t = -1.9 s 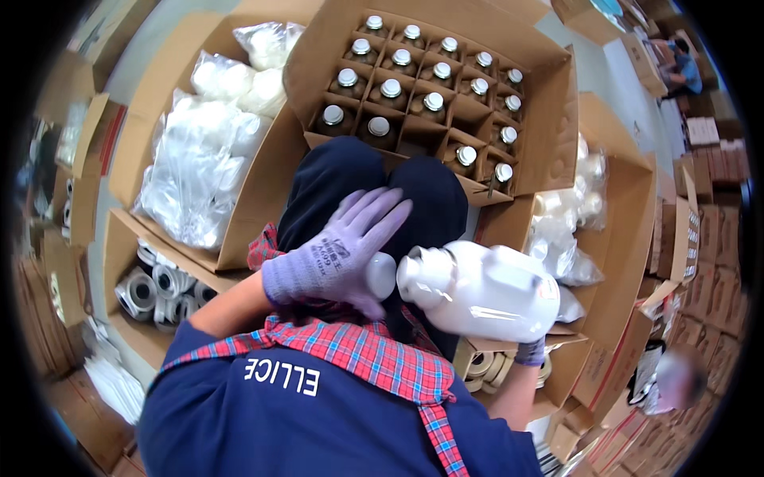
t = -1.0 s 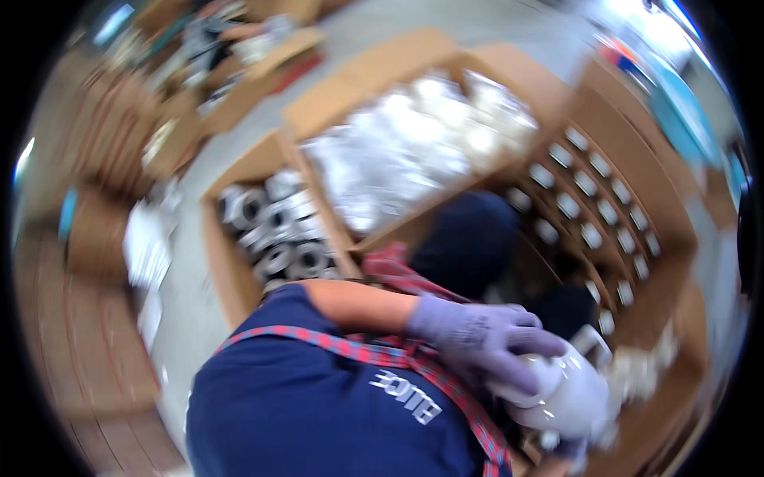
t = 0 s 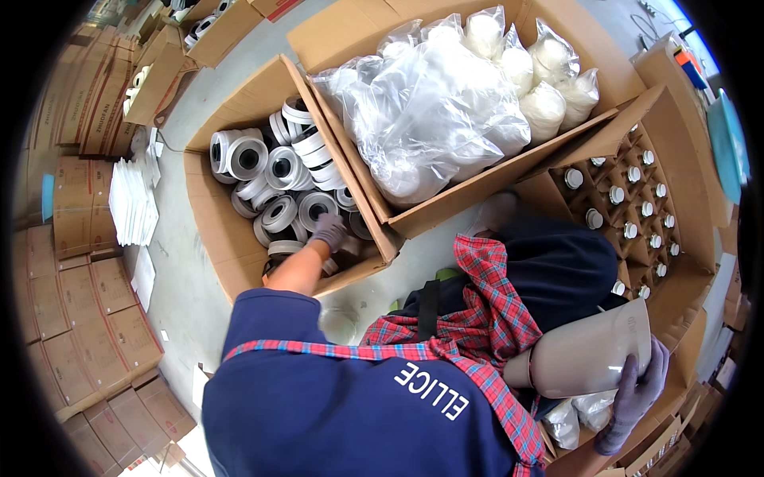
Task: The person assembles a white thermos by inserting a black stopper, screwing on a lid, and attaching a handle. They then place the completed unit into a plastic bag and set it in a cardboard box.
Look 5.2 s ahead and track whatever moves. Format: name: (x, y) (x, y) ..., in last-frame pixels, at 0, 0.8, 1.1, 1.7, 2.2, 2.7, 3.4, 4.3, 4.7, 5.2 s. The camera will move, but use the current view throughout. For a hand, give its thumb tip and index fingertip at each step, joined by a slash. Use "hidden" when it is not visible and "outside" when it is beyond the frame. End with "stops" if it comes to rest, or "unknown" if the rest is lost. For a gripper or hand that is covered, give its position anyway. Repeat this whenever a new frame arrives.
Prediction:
grey-white thermos body with handle: (587, 352) (608, 364) (608, 364) (608, 364) (608, 364) (611, 355) (603, 351) (606, 359) (602, 360) (612, 358)
grey-white thermos cup lid: (519, 371) (594, 453) hidden hidden hidden hidden hidden hidden hidden hidden
grey threaded base with black plug: (340, 242) hidden hidden (718, 330) (717, 325) (661, 324) (654, 319) (659, 330) (653, 332) (664, 337)
left hand: (340, 240)/(338, 234) (693, 363)/(714, 311) (679, 348)/(708, 290) (679, 329)/(706, 284) (682, 332)/(718, 285) (659, 322)/(664, 304) (645, 264)/(646, 255) (662, 298)/(664, 292) (660, 301)/(658, 279) (677, 302)/(682, 295)

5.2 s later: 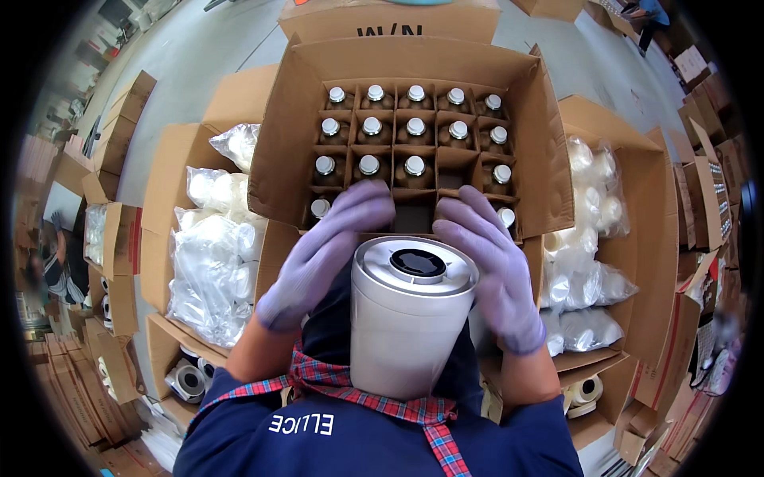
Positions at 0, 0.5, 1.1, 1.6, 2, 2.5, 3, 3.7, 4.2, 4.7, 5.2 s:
grey-white thermos body with handle: (403, 334) (402, 336) (413, 371) (374, 407) (393, 406) (377, 395) (374, 404) (382, 381) (395, 352) (354, 298) (403, 282)
grey-white thermos cup lid: hidden hidden hidden hidden hidden hidden hidden hidden hidden (385, 379) (388, 193)
grey threaded base with black plug: (415, 268) (414, 267) (470, 341) (435, 425) (449, 427) (432, 412) (424, 432) (450, 400) (447, 327) (329, 240) hidden
two-pronged metal tool: hidden hidden (498, 221) (443, 447) (463, 428) (501, 445) (430, 447) (479, 388) (470, 281) (504, 230) (492, 236)
left hand: (357, 243)/(386, 207) (346, 229)/(357, 207) (384, 316)/(398, 297) (379, 395)/(411, 358) (377, 434)/(376, 385) (360, 392)/(388, 347) (379, 388)/(417, 364) (368, 428)/(353, 379) (374, 374)/(354, 325) (294, 358)/(302, 327) (287, 284)/(280, 265)
right hand: (457, 282)/(447, 216) (497, 206)/(505, 204) (493, 226)/(496, 225) (466, 462)/(456, 460) (461, 430)/(472, 428) (504, 458)/(503, 444) (450, 464)/(446, 458) (486, 394)/(486, 388) (469, 301)/(472, 288) (484, 226)/(491, 226) (587, 248)/(597, 245)

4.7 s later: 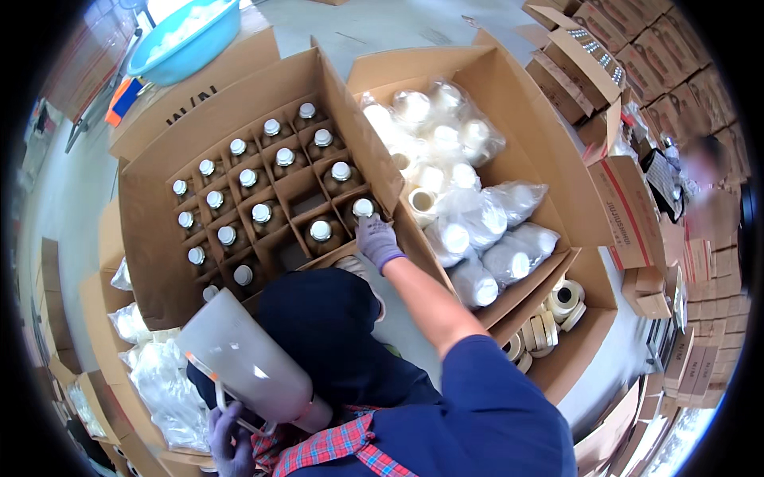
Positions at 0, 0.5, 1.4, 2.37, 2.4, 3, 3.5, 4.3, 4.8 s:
grey-white thermos body with handle: (247, 361) (231, 342) (270, 378) (284, 380) (284, 380) (284, 380) (284, 380) (309, 386) (348, 358)
grey-white thermos cup lid: (313, 415) (187, 276) (209, 316) (223, 307) (223, 307) (223, 307) (223, 307) (258, 318) hidden
two-pronged metal tool: (375, 218) (359, 235) stops
clear plastic bag: (463, 181) (463, 181) (442, 179) (481, 151) (471, 166) (167, 195) (216, 225) (290, 363) (345, 314)
left hand: (244, 430)/(231, 403) (174, 378)/(171, 365) (204, 392)/(218, 402) (191, 395)/(165, 372) (180, 399)/(145, 373) (139, 216)/(139, 194) (153, 274)/(129, 264) (310, 453)/(295, 437) (327, 429)/(303, 401)
right hand: (353, 226)/(361, 222) (464, 184)/(474, 176) (404, 181)/(413, 162) (463, 143)/(468, 144) (457, 135)/(461, 137) (240, 335)/(152, 245) (275, 175)/(265, 161) (390, 407)/(374, 393) (327, 390)/(308, 384)

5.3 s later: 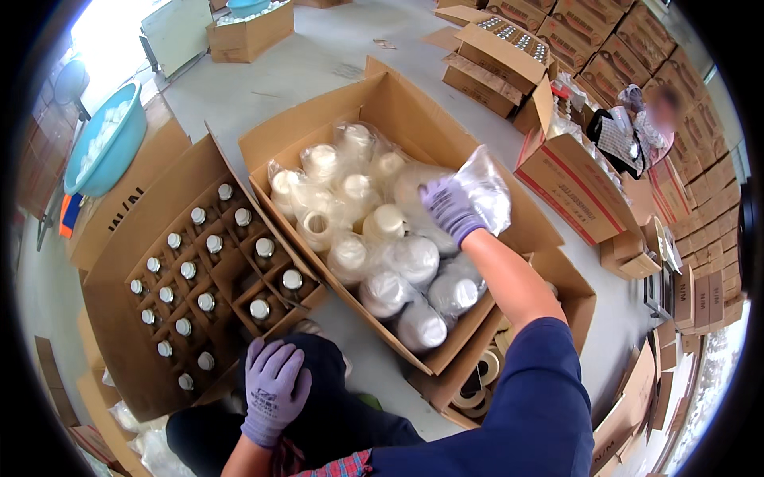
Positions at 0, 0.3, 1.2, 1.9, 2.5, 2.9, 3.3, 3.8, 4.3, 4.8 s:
grey-white thermos body with handle: (432, 209) (428, 204) hidden (406, 201) stops
clear plastic bag: (460, 200) (429, 195) hidden (407, 196) stops
cream thermos body with handle: (380, 229) (380, 229) (387, 214) (234, 462) (209, 448) (222, 464) (295, 446) (389, 399) stops
cream thermos cup lid: (389, 218) (389, 218) (386, 179) outside outside outside outside outside outside outside
silvered glass vacuum liner: (261, 311) (261, 311) (261, 311) (261, 311) (137, 330) (177, 397) hidden hidden hidden hidden
small round white cap: hidden hidden (258, 308) (258, 308) (156, 331) (192, 406) (228, 457) outside hidden hidden
left hand: (303, 377)/(302, 359) (287, 373)/(288, 358) (289, 369)/(285, 357) (215, 455)/(200, 457) (136, 368)/(156, 349) (171, 420)/(158, 389) outside/(250, 459) outside/(248, 467) outside outside/(192, 458)
right hand: (433, 199)/(427, 189) (386, 207)/(392, 203) (416, 216)/(419, 207) (258, 323)/(249, 309) (158, 343)/(143, 311) (156, 397)/(152, 373) (305, 416)/(281, 387) (396, 393)/(388, 372) (387, 388)/(378, 364) (392, 382)/(383, 358)

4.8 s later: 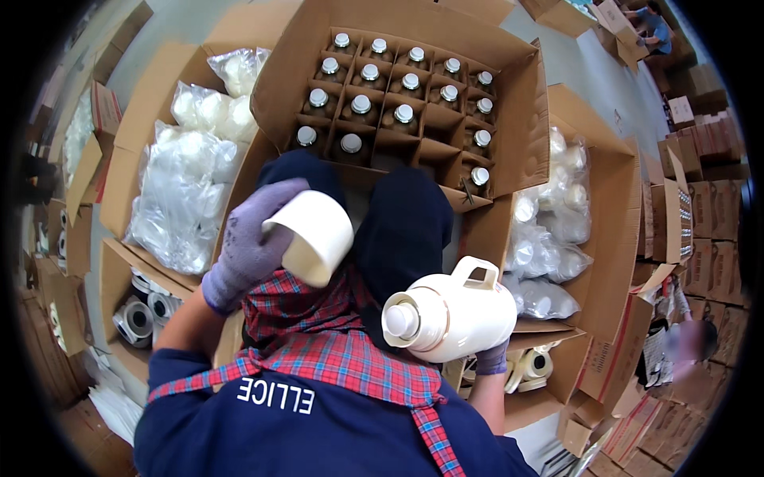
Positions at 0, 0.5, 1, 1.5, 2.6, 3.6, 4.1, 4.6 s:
cream thermos body with handle: (460, 316) (452, 310) (432, 250) (344, 249) (366, 246) (366, 246) (366, 246) (373, 238)
cream thermos cup lid: (310, 236) (382, 267) (325, 258) (348, 314) (355, 329) (355, 329) hidden hidden
cream threaded base with black plug: hidden hidden hidden hidden (509, 371) (369, 93) (399, 67) (393, 154)
left hand: (289, 231)/(303, 187) (366, 272)/(359, 219) (313, 290)/(323, 219) (271, 315)/(299, 304) (242, 183)/(253, 144) (367, 171)/(325, 65) (401, 119)/(374, 40) (355, 168)/(383, 132)
right hand: (482, 307)/(488, 287) (469, 317)/(503, 294) (506, 273)/(508, 243) (279, 218)/(304, 191) (499, 372)/(512, 375) (393, 139)/(432, 69) (416, 98)/(429, 63) (439, 167)/(405, 144)

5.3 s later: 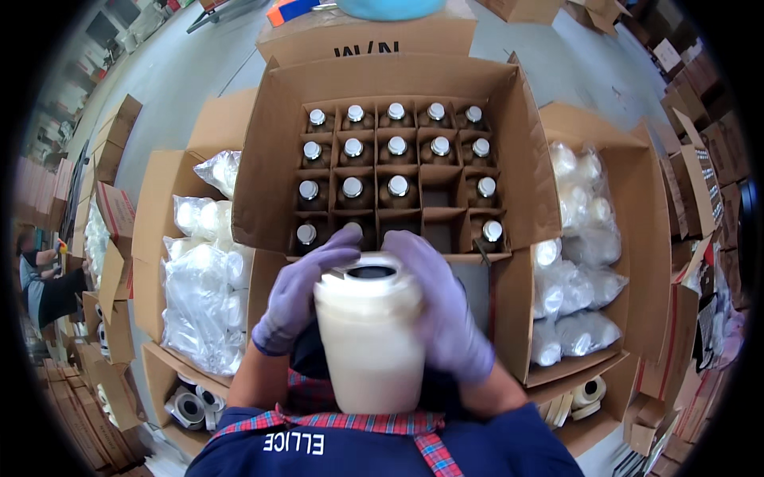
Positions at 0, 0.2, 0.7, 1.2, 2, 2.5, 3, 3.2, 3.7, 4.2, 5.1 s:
two-pronged metal tool: (482, 252) (482, 252) (482, 252) (482, 252) (482, 252) (482, 252) (482, 252) (482, 252) (482, 252) (483, 262) (486, 302)
cream thermos body with handle: (374, 355) (373, 345) (373, 353) (372, 356) (378, 347) (378, 363) (373, 360) (371, 357) (374, 360) (384, 353) (364, 399)
cream threaded base with black plug: (369, 280) (370, 267) (373, 278) (372, 282) (389, 277) (393, 294) (380, 291) (383, 286) (381, 289) (397, 282) (406, 387)
left hand: (324, 262)/(350, 245) (307, 247)/(336, 224) (332, 255)/(363, 229) (328, 241)/(370, 250) (332, 279)/(362, 267) (353, 321)/(369, 291) (337, 277)/(366, 278) (341, 293)/(361, 300) (332, 272)/(360, 285) (348, 288)/(389, 272) (392, 344)/(401, 344)
right hand: (402, 316)/(394, 247) (413, 287)/(409, 228) (405, 296)/(391, 235) (434, 291)/(392, 238) (452, 249)/(408, 225) (379, 307)/(385, 281) (390, 300)/(392, 277) (406, 296)/(399, 275) (381, 322)/(398, 285) (440, 260)/(416, 249) (508, 311)/(511, 301)

